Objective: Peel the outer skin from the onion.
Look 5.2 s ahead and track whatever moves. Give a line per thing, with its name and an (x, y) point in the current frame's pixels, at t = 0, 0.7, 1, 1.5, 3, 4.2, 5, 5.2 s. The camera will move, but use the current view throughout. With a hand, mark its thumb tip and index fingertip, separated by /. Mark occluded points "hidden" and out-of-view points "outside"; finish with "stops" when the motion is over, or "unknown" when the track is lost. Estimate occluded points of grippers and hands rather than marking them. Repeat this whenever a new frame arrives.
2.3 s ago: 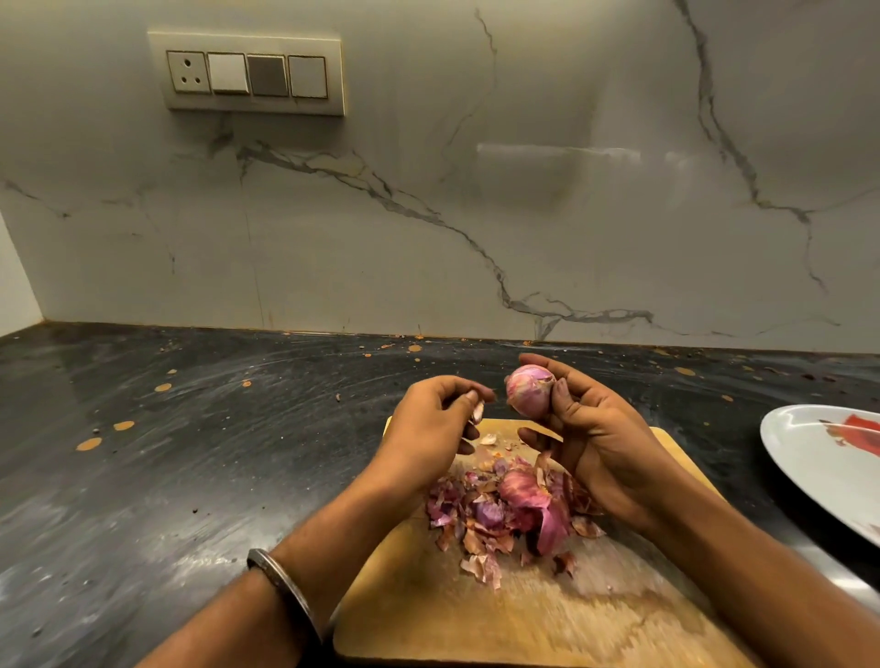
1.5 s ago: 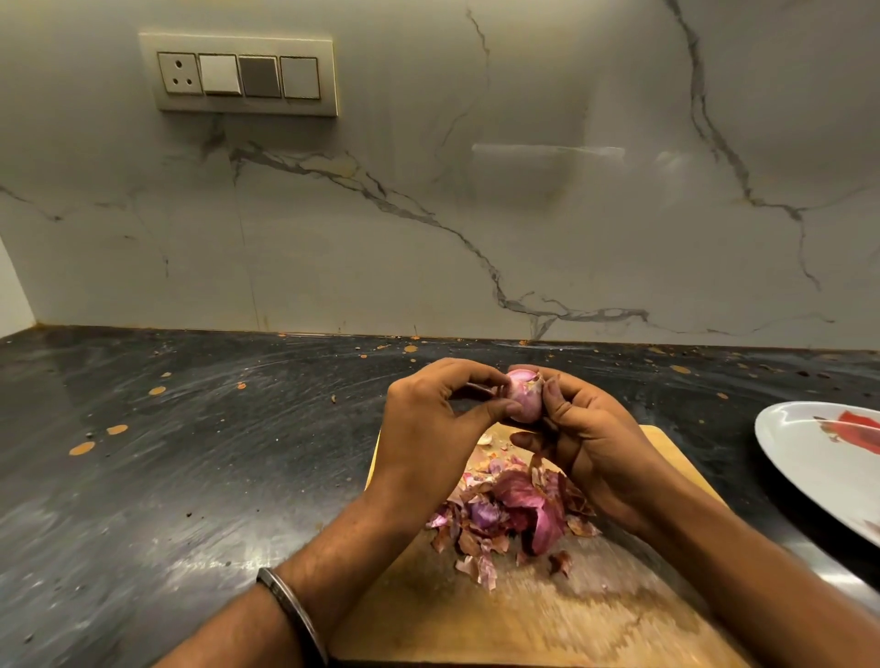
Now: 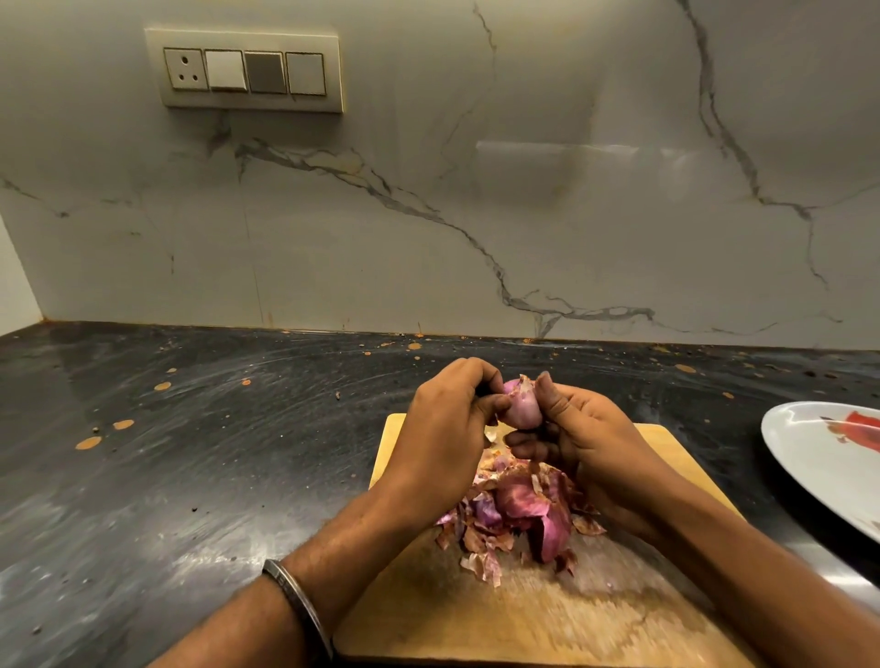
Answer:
small red onion: (523, 404) (523, 399) (523, 392) (525, 392) (548, 371) (526, 389) (523, 393) (522, 396)
left hand: (492, 395)/(502, 398) (501, 393)/(506, 387) (488, 382)/(498, 381) (513, 403)/(509, 380) (515, 409)/(523, 425) (494, 390)/(515, 378) (495, 387)/(512, 378) (501, 386)/(510, 383)
right hand: (536, 376)/(500, 411) (543, 378)/(504, 373) (534, 390)/(495, 407) (542, 386)/(501, 413) (569, 358)/(528, 372) (519, 416)/(518, 350) (518, 416)/(515, 355) (513, 420)/(510, 364)

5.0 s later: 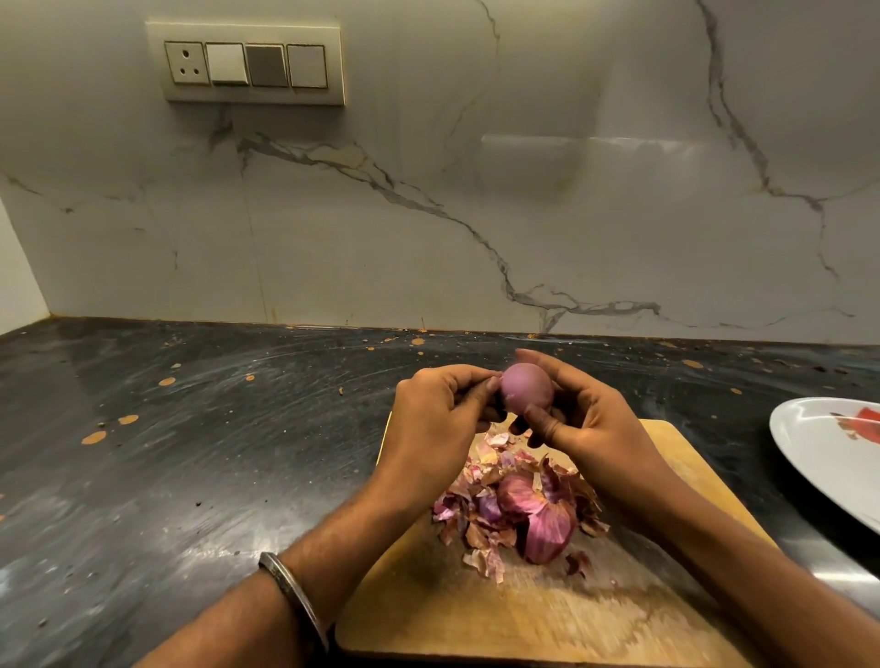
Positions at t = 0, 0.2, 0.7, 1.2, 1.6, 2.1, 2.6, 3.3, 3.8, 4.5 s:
left hand: (498, 382)/(516, 373) (504, 382)/(514, 379) (493, 376)/(504, 371) (487, 379)/(495, 375) (474, 386)/(496, 373) (498, 373)/(504, 361) (497, 386)/(507, 370) (492, 385)/(503, 372) (503, 382)/(501, 374) (496, 384)/(499, 382)
right hand: (521, 412)/(519, 350) (516, 416)/(513, 359) (520, 417)/(515, 356) (520, 418)/(512, 358) (533, 407)/(511, 354) (539, 389)/(517, 368) (532, 392)/(515, 377) (535, 393)/(514, 372) (522, 396)/(508, 378) (514, 407)/(513, 371)

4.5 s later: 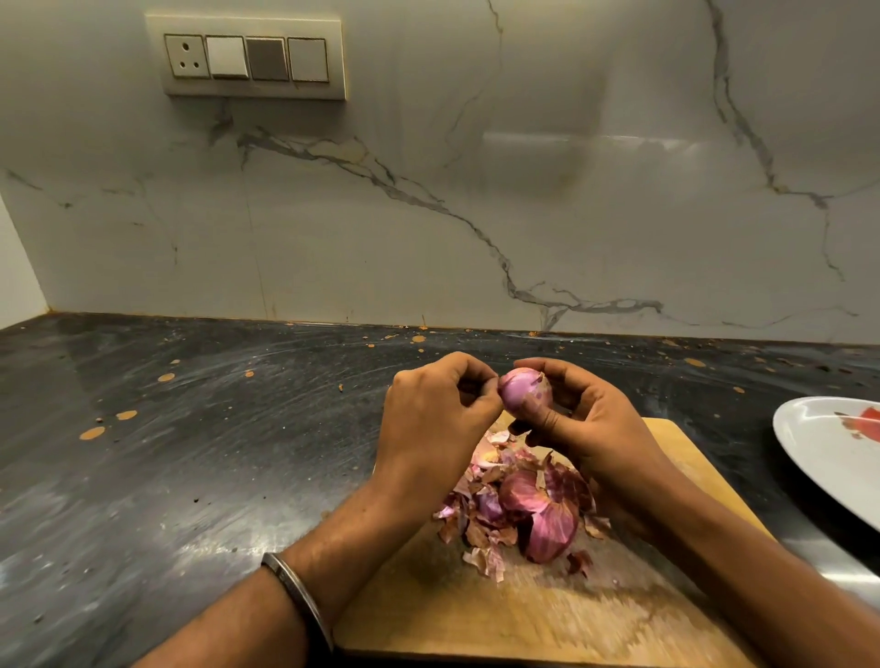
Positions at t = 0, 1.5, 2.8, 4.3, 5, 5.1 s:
left hand: (496, 381)/(499, 378) (498, 375)/(505, 369) (493, 370)/(499, 415) (500, 390)/(505, 385) (523, 396)/(515, 371) (518, 392)/(515, 367)
right hand: (515, 404)/(514, 368) (517, 417)/(520, 361) (550, 374)/(517, 370) (524, 405)/(511, 363) stops

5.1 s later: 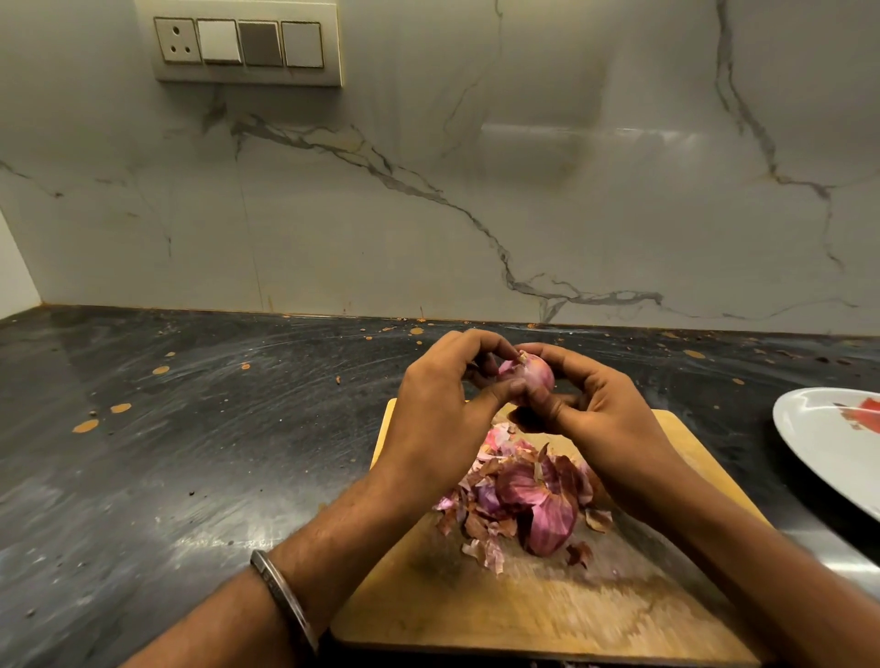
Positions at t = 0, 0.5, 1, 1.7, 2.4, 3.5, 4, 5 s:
small red onion: (528, 377) (530, 375) (531, 377) (529, 380) (533, 375) (538, 381) (535, 384) (550, 378)
left hand: (518, 383)/(515, 357) (515, 386)/(511, 369) (508, 377)/(507, 361) (492, 368)/(506, 368) (516, 387)/(519, 371) (519, 399)/(516, 380) (499, 386)/(504, 386) (531, 424)/(519, 419)
right hand: (525, 394)/(519, 348) (525, 395)/(519, 348) (527, 391)/(517, 351) (549, 366)/(505, 384) (557, 352)/(513, 382) (537, 377)/(520, 365) (537, 377)/(514, 366) (549, 367)/(539, 357)

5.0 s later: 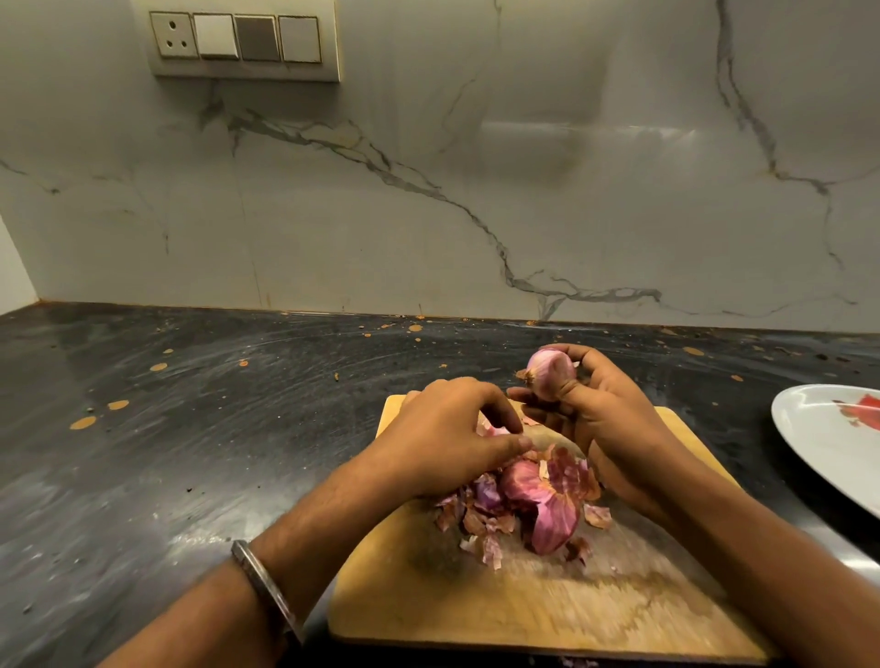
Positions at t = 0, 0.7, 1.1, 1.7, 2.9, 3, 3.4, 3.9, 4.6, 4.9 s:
small red onion: (549, 375) (534, 383) (529, 378) (539, 377) (539, 376) (538, 376) (538, 375) (537, 369) (530, 373) (522, 366)
left hand: (529, 421)/(518, 415) (506, 371)/(509, 371) (487, 366)/(501, 377) (511, 385)/(509, 361) (514, 385)/(515, 364) (515, 386)/(516, 367) (515, 377)/(512, 369) (506, 378)/(507, 381) (503, 367)/(511, 349) (513, 382)/(500, 344)
right hand: (548, 363)/(537, 354) (527, 375)/(513, 362) (516, 392)/(506, 351) (548, 351)/(511, 370) (551, 352)/(513, 359) (549, 356)/(512, 360) (548, 358)/(512, 355) (527, 379)/(516, 346) (513, 412)/(521, 344) (528, 393)/(529, 341)

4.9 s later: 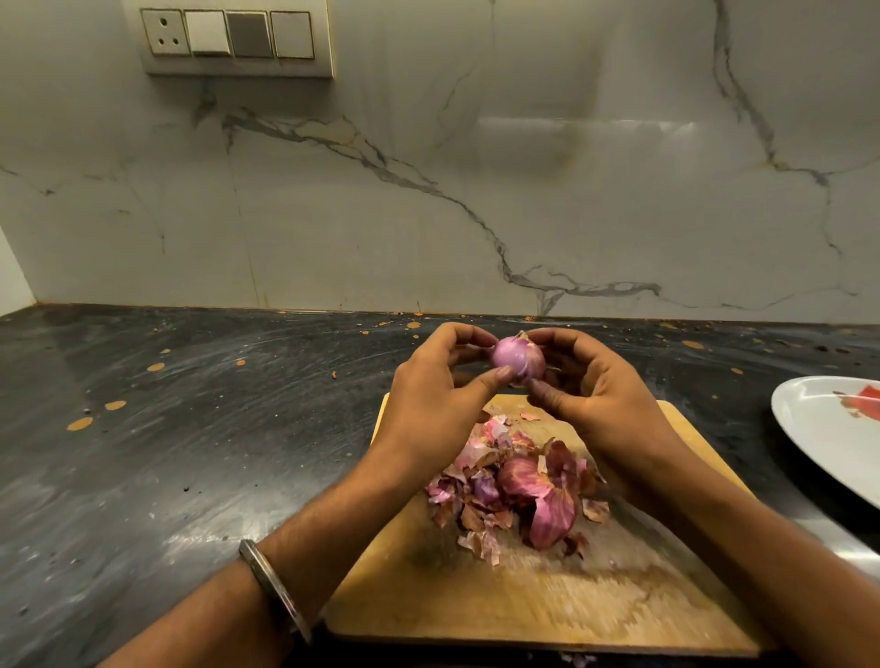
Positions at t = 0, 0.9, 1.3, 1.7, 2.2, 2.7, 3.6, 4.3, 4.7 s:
small red onion: (518, 361) (529, 368) (526, 371) (523, 380) (525, 366) (541, 354) (532, 349) stops
left hand: (509, 377)/(496, 339) (520, 378)/(521, 341) (512, 376)/(517, 342) (505, 373)/(512, 364) (497, 362)/(505, 362) (517, 403)/(526, 408) (509, 366)/(514, 385) (519, 392)/(506, 402) (525, 413)/(513, 417)
right hand: (525, 388)/(526, 335) (562, 345)/(521, 346) (546, 354)/(507, 338) (540, 361)/(499, 346) (543, 357)/(511, 345) (562, 343)/(532, 345) (547, 360)/(533, 323) (548, 364)/(532, 325) (545, 371)/(530, 328)

